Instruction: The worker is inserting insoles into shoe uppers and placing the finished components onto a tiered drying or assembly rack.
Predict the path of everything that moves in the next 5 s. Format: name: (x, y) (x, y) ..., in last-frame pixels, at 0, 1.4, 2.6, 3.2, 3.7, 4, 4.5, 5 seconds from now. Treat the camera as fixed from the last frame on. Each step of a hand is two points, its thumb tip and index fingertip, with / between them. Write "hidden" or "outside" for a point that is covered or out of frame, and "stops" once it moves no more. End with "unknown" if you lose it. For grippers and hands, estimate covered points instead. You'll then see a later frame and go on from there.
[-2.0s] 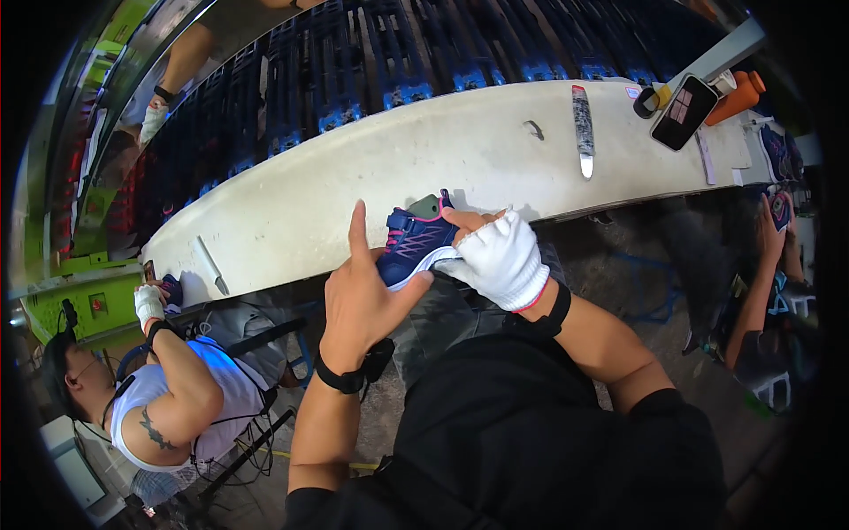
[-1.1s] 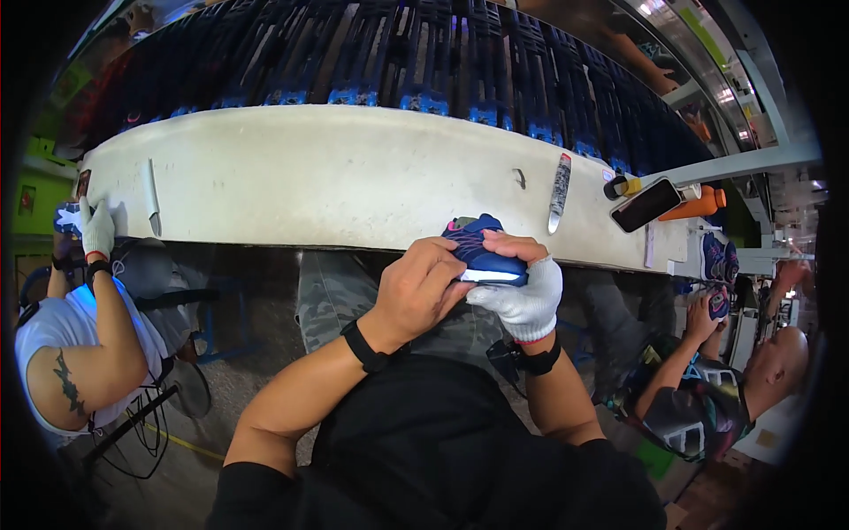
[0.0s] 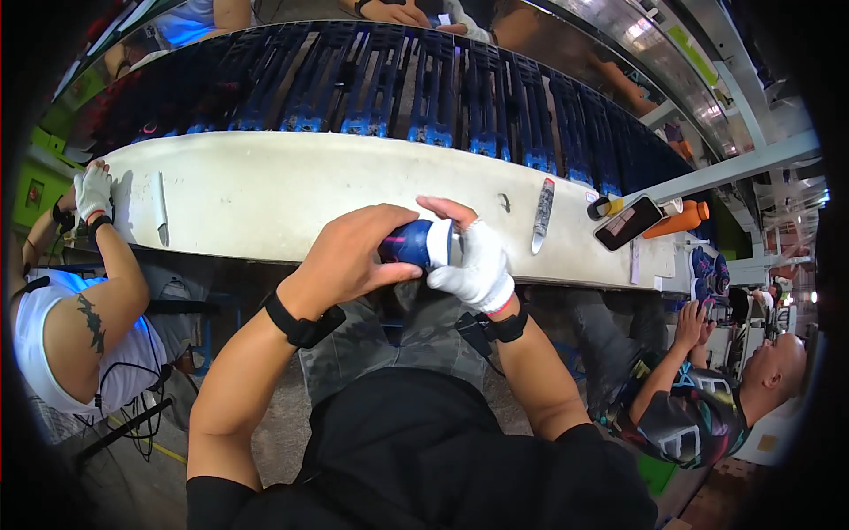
navy and pink sneaker with white sole: (418, 244) (442, 257) (346, 257) hidden hidden hidden hidden hidden
white and navy shoe sole: hidden hidden (140, 9) (140, 9) (140, 9) (140, 9) (147, 2) outside
left hand: (411, 273)/(414, 219) (420, 286)/(438, 224) (336, 287)/(314, 247) (318, 200)/(305, 209) (321, 220)/(305, 228) (337, 220)/(322, 226) (347, 228)/(333, 230) (318, 186)/(311, 186)
right hand: (426, 266)/(436, 198) (437, 279)/(456, 205) (361, 272)/(382, 235) unknown

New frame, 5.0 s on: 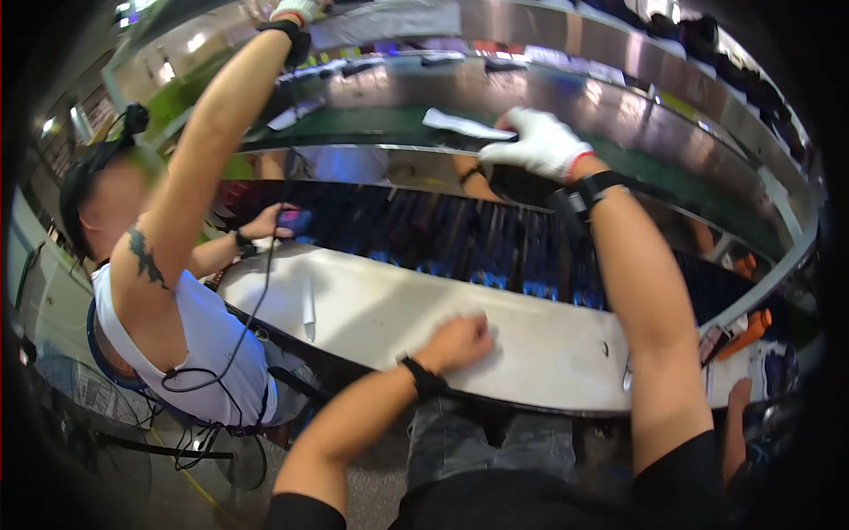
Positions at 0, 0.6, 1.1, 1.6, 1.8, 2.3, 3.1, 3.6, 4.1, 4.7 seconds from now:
navy shoe upper with pink laces: hidden hidden (519, 351) (531, 382) (520, 382) (515, 381) (492, 377) (459, 382) (466, 391) (512, 396)
white and navy shoe sole: (470, 126) (555, 148) (631, 251) (600, 368) (562, 415) (522, 408) (487, 393) (454, 401) (465, 413) (508, 416)
left hand: (486, 330)/(477, 328) (411, 235)/(407, 215) (516, 371)/(522, 343) (520, 404)/(540, 385) (509, 412)/(516, 389) (511, 425)/(494, 407) (477, 402)/(461, 384) (456, 420)/(455, 359) (450, 428)/(463, 372) (501, 432)/(488, 413)
right hand: (486, 156)/(506, 136) (563, 173)/(582, 156) (623, 300)/(644, 293) (591, 380)/(602, 366) (560, 430)/(569, 411) (518, 431)/(535, 411) (478, 411)/(511, 403) (468, 423)/(483, 411) (478, 428)/(494, 396) (490, 440)/(521, 398)

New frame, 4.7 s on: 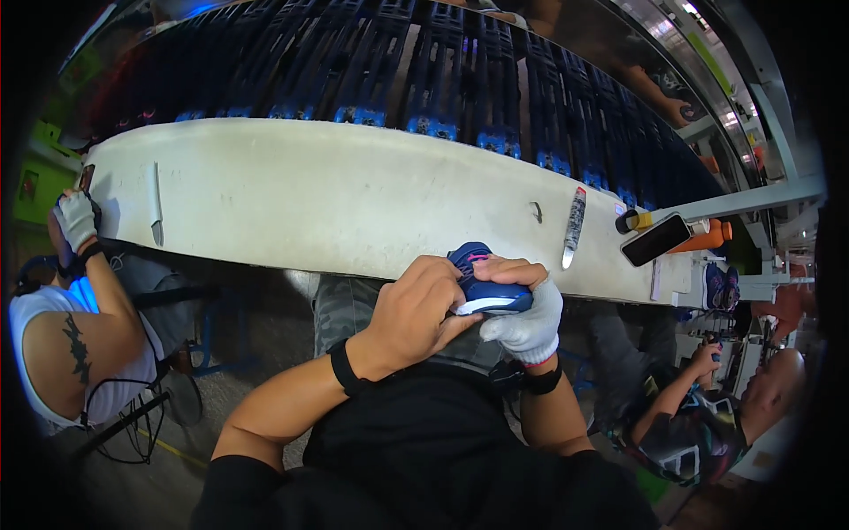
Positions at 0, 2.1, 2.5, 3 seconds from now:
navy shoe upper with pink laces: (483, 276) (488, 254) (409, 291) (370, 267)
white and navy shoe sole: (488, 305) (501, 259) (415, 328) (388, 293)
left hand: (471, 316)/(457, 298) (473, 275)/(474, 225) (392, 360)/(403, 264) (372, 298)/(338, 264)
right hand: (466, 333)/(495, 278) (519, 220)/(490, 178) (420, 302)/(432, 250) (395, 305)/(399, 249)

